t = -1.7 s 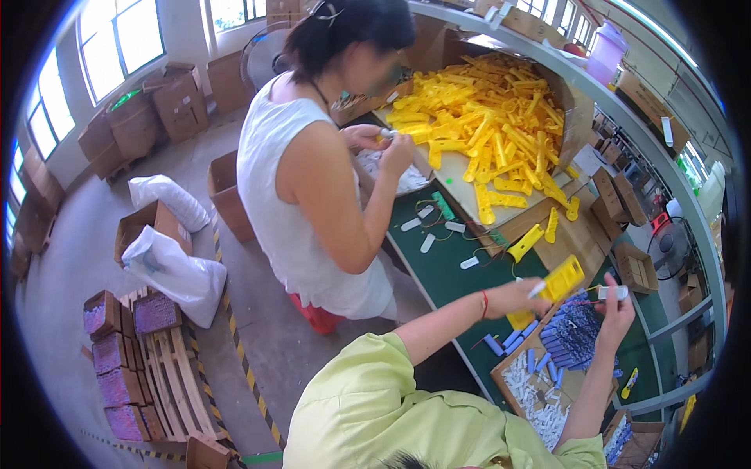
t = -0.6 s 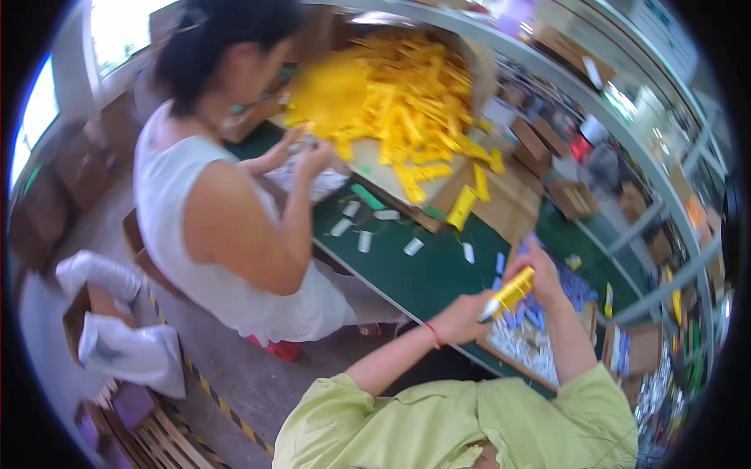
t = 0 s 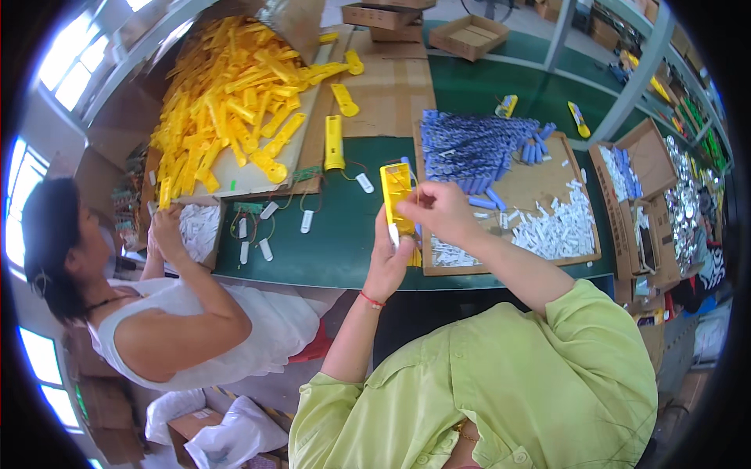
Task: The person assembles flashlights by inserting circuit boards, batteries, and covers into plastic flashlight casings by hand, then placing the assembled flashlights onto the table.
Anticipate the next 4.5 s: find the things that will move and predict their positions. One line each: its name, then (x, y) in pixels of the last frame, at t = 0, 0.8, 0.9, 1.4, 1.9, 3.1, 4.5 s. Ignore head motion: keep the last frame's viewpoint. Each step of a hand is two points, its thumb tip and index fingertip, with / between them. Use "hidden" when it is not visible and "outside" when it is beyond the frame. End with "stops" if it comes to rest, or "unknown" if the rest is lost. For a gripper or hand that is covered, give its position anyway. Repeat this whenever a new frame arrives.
yellow flashlight casing with wired circuit board: (400, 209) (424, 210) (430, 209) (458, 214) (466, 231) (439, 231) (437, 229)
blue cylindrical battery: hidden (461, 210) (473, 204) (460, 202) (459, 232) (432, 223) (429, 221)
left hand: (410, 234)/(393, 200) (426, 225)/(422, 211) (432, 225)/(429, 210) (448, 229)/(451, 220) (444, 224)/(461, 233) (430, 226)/(437, 231) (425, 221)/(432, 224)
right hand: (405, 200)/(411, 203) (480, 207)/(480, 198) (484, 204)/(485, 192) (459, 235)/(449, 217) (459, 207)/(452, 198) (505, 238)/(498, 225) (482, 224)/(480, 216)

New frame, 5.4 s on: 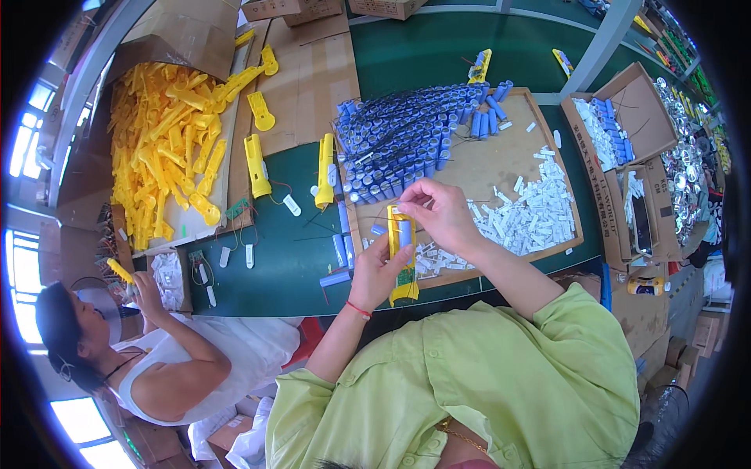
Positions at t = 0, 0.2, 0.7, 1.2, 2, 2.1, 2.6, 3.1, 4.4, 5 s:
yellow flashlight casing with wired circuit board: (402, 253) (411, 246) (418, 227) (399, 52) (454, 58) stops
yellow flashlight casing with wired circuit board: (325, 170) (325, 170) (325, 170) (325, 170) (317, 194) (323, 196) (300, 191) (347, 212) (381, 238) (407, 275)
blue cylindrical battery: (406, 238) (411, 226) (421, 206) (397, 38) (453, 49) stops
cardboard tray of batteries and white pieces: (460, 185) (460, 185) (460, 185) (460, 185) (453, 196) (449, 197) (457, 194) stops
left hand: (409, 247)/(408, 238) (415, 241)/(415, 233) (414, 228)/(421, 220) (329, 103)/(322, 100) (307, 190)/(319, 179) (313, 191)/(325, 181) (283, 192)/(307, 181) (329, 220)/(356, 205) (391, 268)/(379, 243) (412, 310)/(403, 281)
right hand: (403, 209)/(405, 202) (400, 202)/(405, 195) (413, 186)/(412, 179) (413, 82)/(423, 90) (541, 138)/(545, 134) (541, 143)/(547, 137) (512, 139)/(512, 129) (381, 255)/(384, 227) (391, 237)/(395, 223) (393, 226)/(400, 249)

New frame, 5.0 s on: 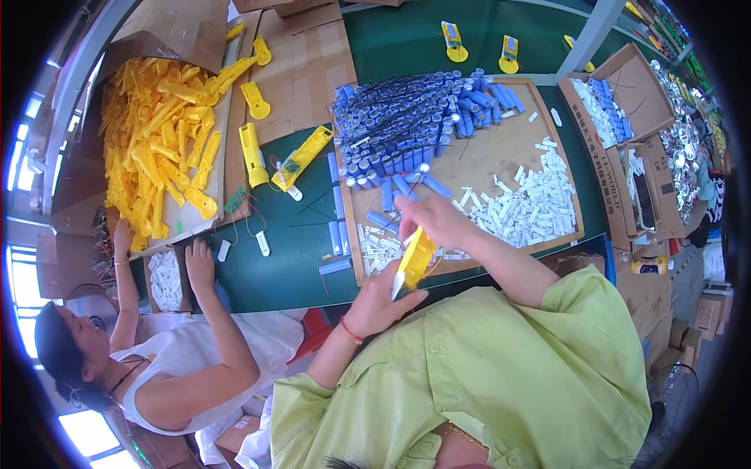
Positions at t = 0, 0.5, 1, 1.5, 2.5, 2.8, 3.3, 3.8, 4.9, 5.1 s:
yellow flashlight casing with wired circuit board: (414, 258) (373, 218) (375, 220) (372, 224) (393, 231) (394, 245) (369, 245) (387, 234) (413, 53) (407, 69)
yellow flashlight casing with wired circuit board: (302, 157) (302, 157) (302, 157) (302, 157) (302, 157) (302, 157) (302, 157) (302, 157) (316, 169) (317, 170)
blue cylindrical battery: (437, 186) (437, 186) (437, 186) (471, 166) (399, 222) (398, 240) (368, 231) (387, 217) (418, 42) (407, 57)
small white plastic piece: hidden hidden hidden hidden hidden hidden (467, 199) (449, 173) hidden hidden
left hand: (422, 294)/(410, 264) (381, 244)/(377, 214) (380, 233)/(375, 213) (380, 234)/(378, 216) (401, 247)/(394, 216) (395, 257)/(399, 244) (369, 247)/(378, 238) (388, 235)/(392, 224) (301, 189)/(294, 180) (304, 195)/(299, 191)
right hand: (399, 207)/(406, 231) (390, 217)/(397, 216) (387, 249)/(397, 247) (455, 184)/(462, 170) (394, 219)/(395, 198) (400, 225)/(397, 201) (471, 203)/(464, 191) (454, 184)/(453, 180) (417, 23)/(420, 28) (406, 37)/(411, 35)

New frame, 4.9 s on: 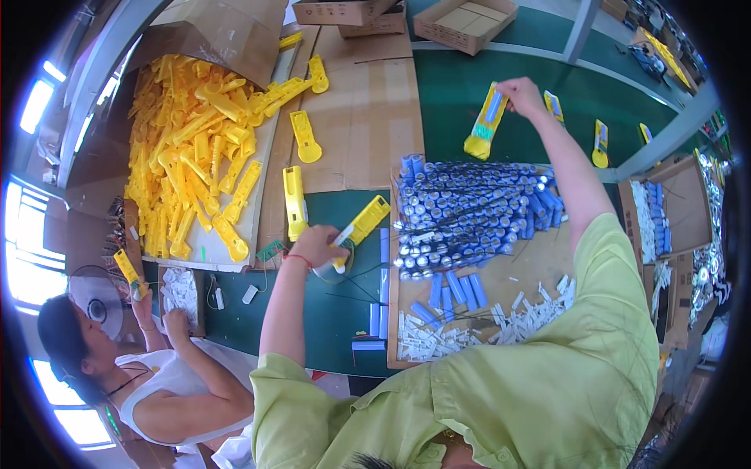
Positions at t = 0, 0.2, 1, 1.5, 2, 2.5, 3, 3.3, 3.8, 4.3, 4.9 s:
yellow flashlight casing with wired circuit board: (486, 121) (474, 134) (497, 138) stops
yellow flashlight casing with wired circuit board: (361, 226) (362, 230) (314, 231) (419, 302) (419, 297) (414, 299) (432, 303) (452, 327) (425, 306) (421, 289) (411, 301)
blue cylindrical battery: (493, 108) (476, 120) (503, 129) stops
blue cylindrical battery: hidden hidden hidden hidden hidden hidden hidden hidden (489, 304) (489, 304) (480, 292)
left hand: (343, 250)/(336, 236) (347, 260)/(340, 251) (347, 276)/(330, 242) (433, 324)/(431, 305) (429, 334)/(420, 311) (434, 334)/(418, 304) (446, 339)/(429, 313) (456, 364)/(444, 331) (439, 349)/(435, 304) (426, 312)/(425, 287) (416, 315)/(420, 299)
right hand: (497, 86)/(497, 91) (480, 97)/(484, 94) (454, 300)/(447, 296) (468, 258)/(449, 256) (461, 286)/(443, 263) (469, 301)/(468, 288) (467, 298)/(466, 272) (479, 289)/(454, 284) (482, 272)/(464, 270) (429, 329)/(441, 332) (477, 293)/(483, 275)

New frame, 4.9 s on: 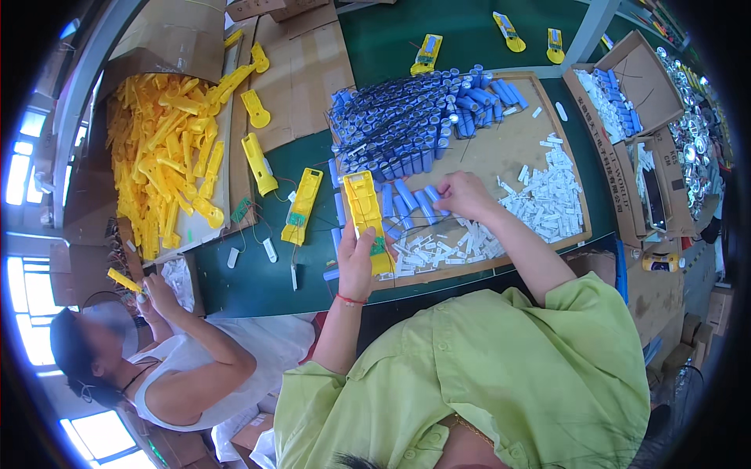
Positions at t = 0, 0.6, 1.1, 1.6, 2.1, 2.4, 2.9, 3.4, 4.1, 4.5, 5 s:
yellow flashlight casing with wired circuit board: (367, 220) (389, 222) (397, 225) (404, 253) (393, 238) (392, 233) (397, 232) (382, 54) (403, 58) stops
yellow flashlight casing with wired circuit board: (302, 206) (302, 206) (302, 206) (302, 206) (302, 206) (302, 206) (302, 206) (302, 206) (272, 154) (287, 176) (373, 213)
blue cylindrical battery: (437, 199) (391, 198) (399, 222) (406, 240) (389, 222) (388, 218) (398, 215) (394, 39) (403, 48) stops
small white plastic piece: hidden hidden hidden hidden (476, 195) (470, 169) (385, 183) hidden hidden hidden hidden
left hand: (369, 227)/(372, 214) (393, 237)/(393, 214) (397, 236)/(400, 217) (400, 237)/(417, 237) (363, 214)/(403, 217) (382, 214)/(398, 211) (396, 219)/(399, 206) (300, 207)/(288, 193) (273, 162)/(286, 147) (295, 193)/(288, 175) (389, 245)/(368, 214)
right hand: (438, 204)/(440, 187) (398, 235)/(389, 226) (398, 234)/(386, 220) (409, 216)/(399, 198) (482, 201)/(478, 192) (476, 174)/(475, 168) (391, 181)/(391, 167) (402, 22)/(404, 27) (332, 163)/(302, 128) (376, 172)/(370, 167) (367, 169)/(374, 173)

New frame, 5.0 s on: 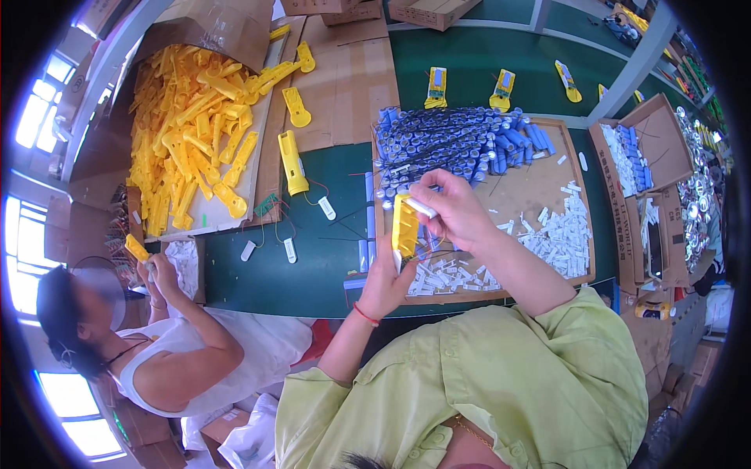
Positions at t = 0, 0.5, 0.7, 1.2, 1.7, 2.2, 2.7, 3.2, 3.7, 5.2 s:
yellow flashlight casing with wired circuit board: (405, 231) (423, 254) (425, 244) (396, 225) (390, 233) (402, 232) (414, 234) (422, 235) (429, 262) (414, 254)
blue cylindrical battery: (452, 231) (452, 231) (452, 231) (452, 231) (453, 233) (451, 226) (442, 227) (431, 222) (430, 255) (418, 240)
left hand: (416, 263)/(401, 232) (423, 293)/(416, 254) (430, 292)/(418, 241) (402, 237)/(398, 217) (395, 242)/(395, 228) (409, 247)/(407, 227) (423, 257)/(415, 228) (437, 256)/(423, 231) (426, 264)/(433, 249) (417, 240)/(428, 244)
right hand: (413, 190)/(417, 194) (422, 199)/(416, 238) (431, 176)/(421, 213) (410, 245)/(418, 245) (457, 231)/(453, 228) (451, 233)/(453, 221) (433, 228)/(440, 219) (413, 232)/(442, 224) (426, 237)/(421, 209) (424, 213)/(426, 206)

